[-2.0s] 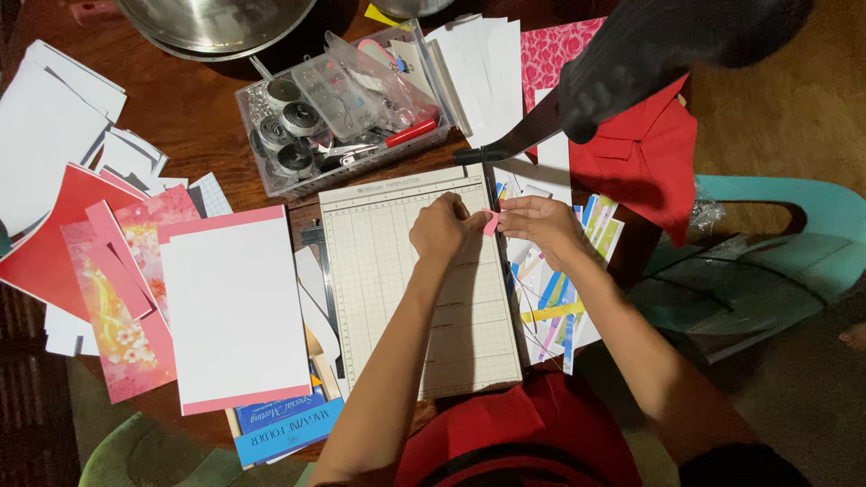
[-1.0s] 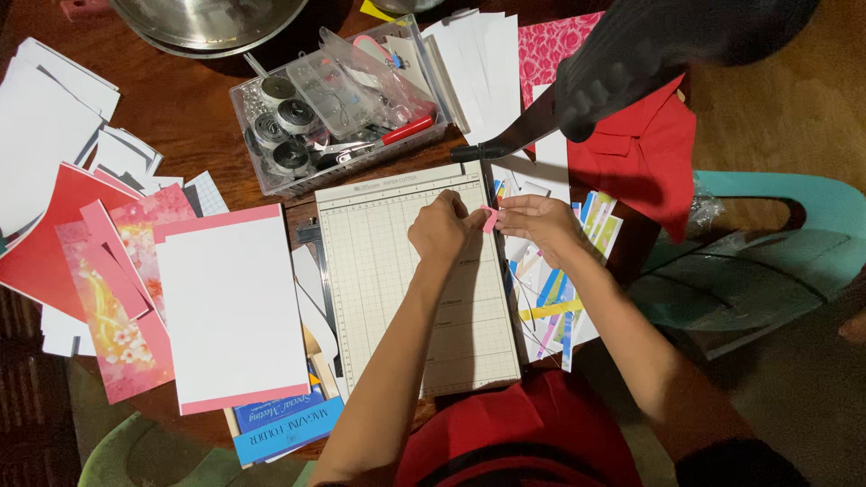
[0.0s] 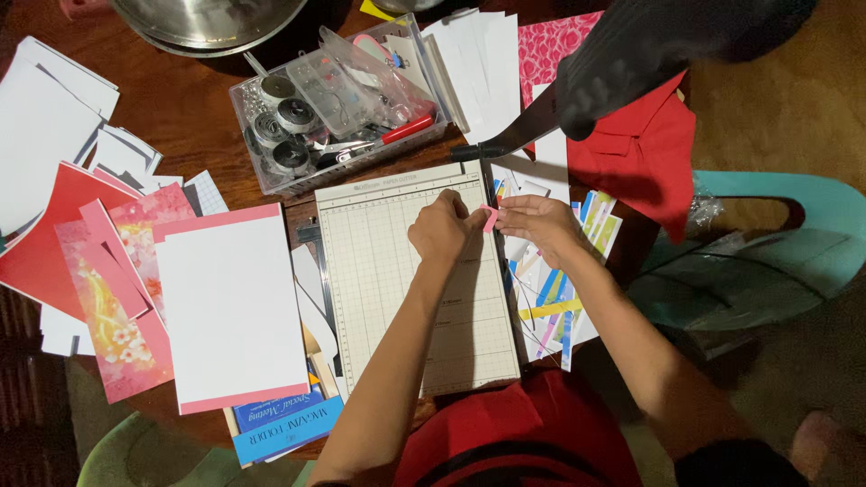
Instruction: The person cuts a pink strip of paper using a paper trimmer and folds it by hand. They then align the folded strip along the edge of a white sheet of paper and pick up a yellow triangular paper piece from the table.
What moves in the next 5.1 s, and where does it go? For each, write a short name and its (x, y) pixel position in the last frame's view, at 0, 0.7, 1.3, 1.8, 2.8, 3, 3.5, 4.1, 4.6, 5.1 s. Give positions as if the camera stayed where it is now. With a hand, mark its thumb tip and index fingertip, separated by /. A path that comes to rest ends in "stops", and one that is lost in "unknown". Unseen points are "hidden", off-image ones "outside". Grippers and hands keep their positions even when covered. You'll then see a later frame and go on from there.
small pink paper piece: (490, 219) (491, 210) (488, 217) (477, 225) (502, 223) (480, 245) (385, 365) (269, 432) (260, 402) (248, 415)
white sheet with pink borders: (231, 308) (231, 308) (231, 308) (231, 308) (248, 290) (215, 314) (407, 355) (453, 341) (432, 378) (429, 390)
black paper trimmer blade arm: (616, 72) (605, 88) (527, 308) (629, 95) (568, 104) stops
left hand: (486, 214)/(459, 218) (486, 206)/(463, 205) (487, 208)/(464, 207) (459, 246)/(448, 244) (206, 381)/(197, 382) (166, 427)/(149, 430) (317, 390)/(301, 388) (325, 384)/(322, 363) (310, 370)/(319, 352) (295, 382)/(308, 361)
right hand: (502, 214)/(503, 206) outside/(612, 36) (548, 432)/(544, 431) (633, 151)/(616, 147) (502, 213)/(501, 199) (489, 236)/(485, 222) (410, 359)/(393, 312) (301, 424)/(288, 411) (290, 401)/(273, 382) (281, 408)/(258, 390)

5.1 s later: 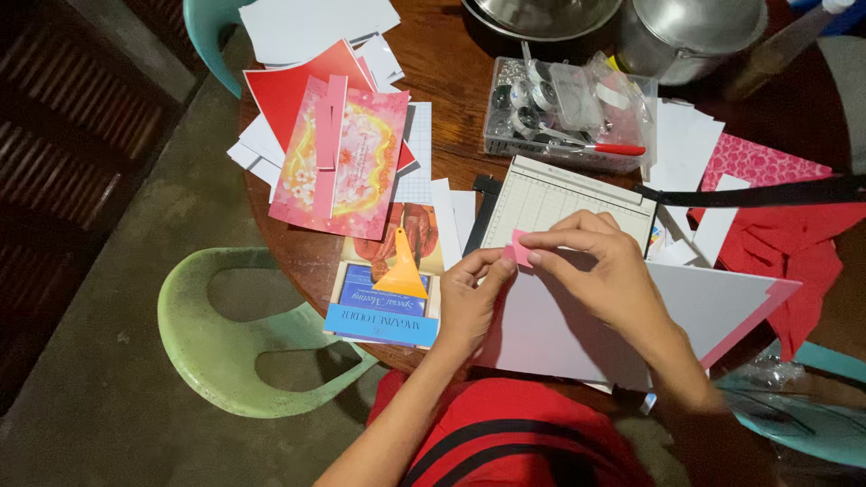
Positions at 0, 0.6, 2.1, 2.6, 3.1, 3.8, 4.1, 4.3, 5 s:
small pink paper piece: (521, 248) (519, 242) (485, 209) (486, 210) (510, 232) (509, 257) stops
white sheet with pink borders: (622, 322) (631, 314) (588, 272) (590, 273) (628, 276) (606, 280) (603, 280) (600, 280) (594, 274)
left hand: (511, 263)/(517, 258) (515, 260)/(520, 255) (482, 221)/(485, 220) (484, 220)/(486, 216) (504, 240)/(504, 231) (510, 266)/(512, 256) (511, 266)/(513, 256) (510, 265)/(509, 246) (509, 268)/(512, 254)
right hand: (537, 259)/(529, 238) (529, 249)/(529, 234) (491, 207)/(492, 198) (495, 208)/(494, 198) (515, 241)/(518, 226) (519, 262)/(514, 251) stops

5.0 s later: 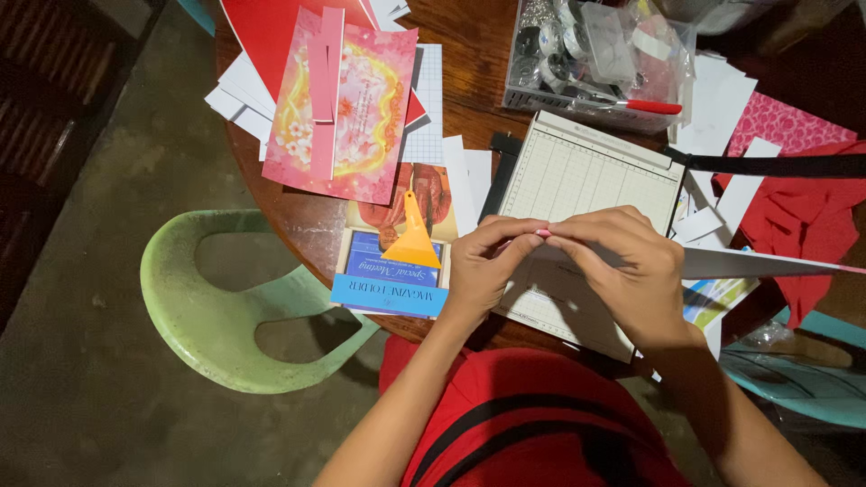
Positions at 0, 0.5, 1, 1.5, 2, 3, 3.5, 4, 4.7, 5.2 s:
small pink paper piece: (543, 234) (541, 235) (547, 237) (545, 236) (535, 218) (518, 188) (516, 196) (519, 169) (508, 183) (584, 176)
white sheet with pink borders: (686, 264) (683, 249) (668, 234) (663, 229) (661, 235) (596, 280) (605, 252) (629, 270) (602, 277) (604, 290)
left hand: (537, 240)/(541, 225) (535, 241)/(536, 228) (538, 242)/(539, 230) (540, 244)/(540, 230) (538, 236)/(542, 228) (511, 203)/(515, 197) (508, 206)/(511, 192) (509, 184)/(513, 169) (501, 199)/(502, 184) (530, 198)/(530, 176)
right hand: (560, 242)/(556, 228) (563, 243)/(555, 227) (560, 246)/(555, 230) (559, 244)/(554, 229) (553, 248)/(550, 230) (531, 187)/(529, 185) (520, 193)/(518, 195) (532, 165)/(534, 167) (520, 179)/(518, 180) (595, 175)/(584, 174)

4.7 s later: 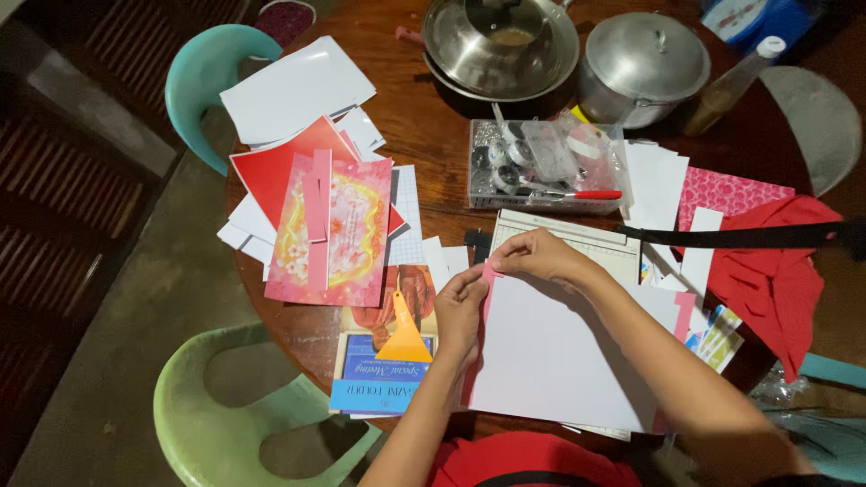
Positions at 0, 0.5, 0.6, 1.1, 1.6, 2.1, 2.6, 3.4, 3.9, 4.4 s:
small pink paper piece: (489, 271) (546, 262) (541, 272) (568, 312) (607, 346) stops
white sheet with pink borders: (575, 352) (548, 358) stops
left hand: (484, 284)/(484, 271) (500, 287)/(498, 268) (519, 288)/(518, 260) (549, 327)/(550, 312) (598, 364)/(604, 358) (606, 370)/(608, 365) (602, 370)/(610, 363) stops
right hand: (497, 267)/(496, 267) (555, 261)/(547, 259) (559, 273)/(545, 270) (588, 327)/(574, 296) (628, 376)/(618, 336) (637, 386)/(626, 350) (641, 382)/(621, 342) stops

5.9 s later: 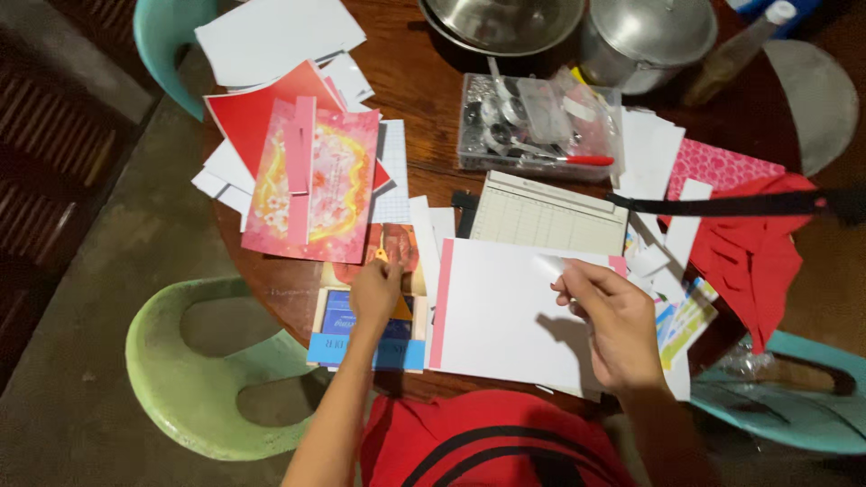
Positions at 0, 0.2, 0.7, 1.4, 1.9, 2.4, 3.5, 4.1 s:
small pink paper piece: (549, 266) (540, 263) (510, 272) (517, 303) (506, 282) (502, 241) (481, 239) (481, 241)
white sheet with pink borders: (528, 315) (528, 315) (528, 315) (528, 315) (530, 313) (561, 317) (537, 323) (538, 326)
left hand: (404, 264)/(394, 273) (476, 281)/(482, 284) (497, 267)/(499, 273) (507, 294)/(509, 290) (455, 277)/(448, 263) (482, 266)/(484, 244) (473, 267)/(471, 245) (473, 268)/(474, 246)
right hand: (574, 277)/(562, 270) (554, 286)/(552, 268) (532, 312)/(527, 286) (521, 310)/(514, 327) (516, 283)/(512, 283) (511, 248)/(511, 241) (485, 240)/(488, 240) (484, 241)/(491, 243)

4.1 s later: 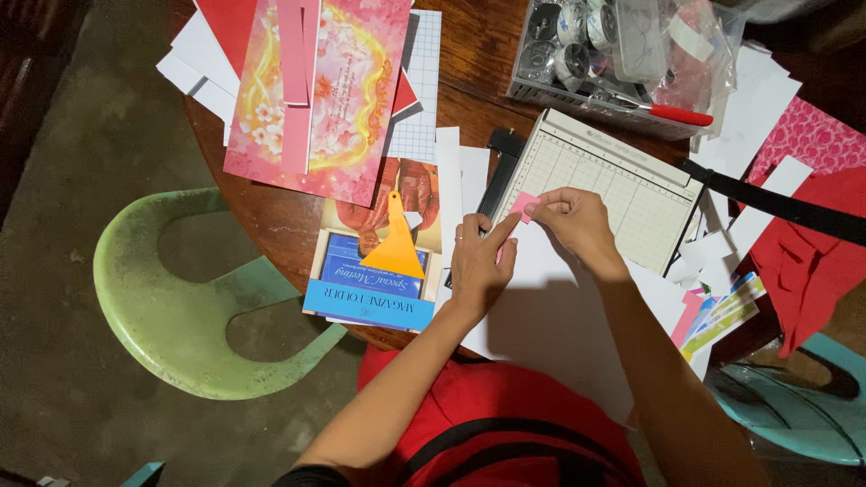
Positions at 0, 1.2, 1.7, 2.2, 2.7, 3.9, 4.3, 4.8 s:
small pink paper piece: (525, 207) (523, 207) (521, 206) (520, 205) (520, 205) (524, 199) (521, 202) (581, 221)
white sheet with pink borders: (575, 315) (575, 316) (574, 314) (573, 314) (573, 314) (576, 310) (576, 311) (634, 322)
left hand: (511, 241)/(516, 215) (508, 243)/(516, 214) (507, 242)/(515, 214) (506, 242)/(513, 213) (506, 242)/(513, 212) (511, 243)/(494, 206) (512, 245)/(495, 206) (562, 241)/(558, 233)
right hand: (528, 207)/(534, 208) (527, 208)/(534, 208) (524, 207)/(533, 207) (523, 206)/(532, 206) (524, 206)/(531, 207) (520, 213)/(535, 200) (520, 214)/(532, 204) (582, 238)/(595, 213)

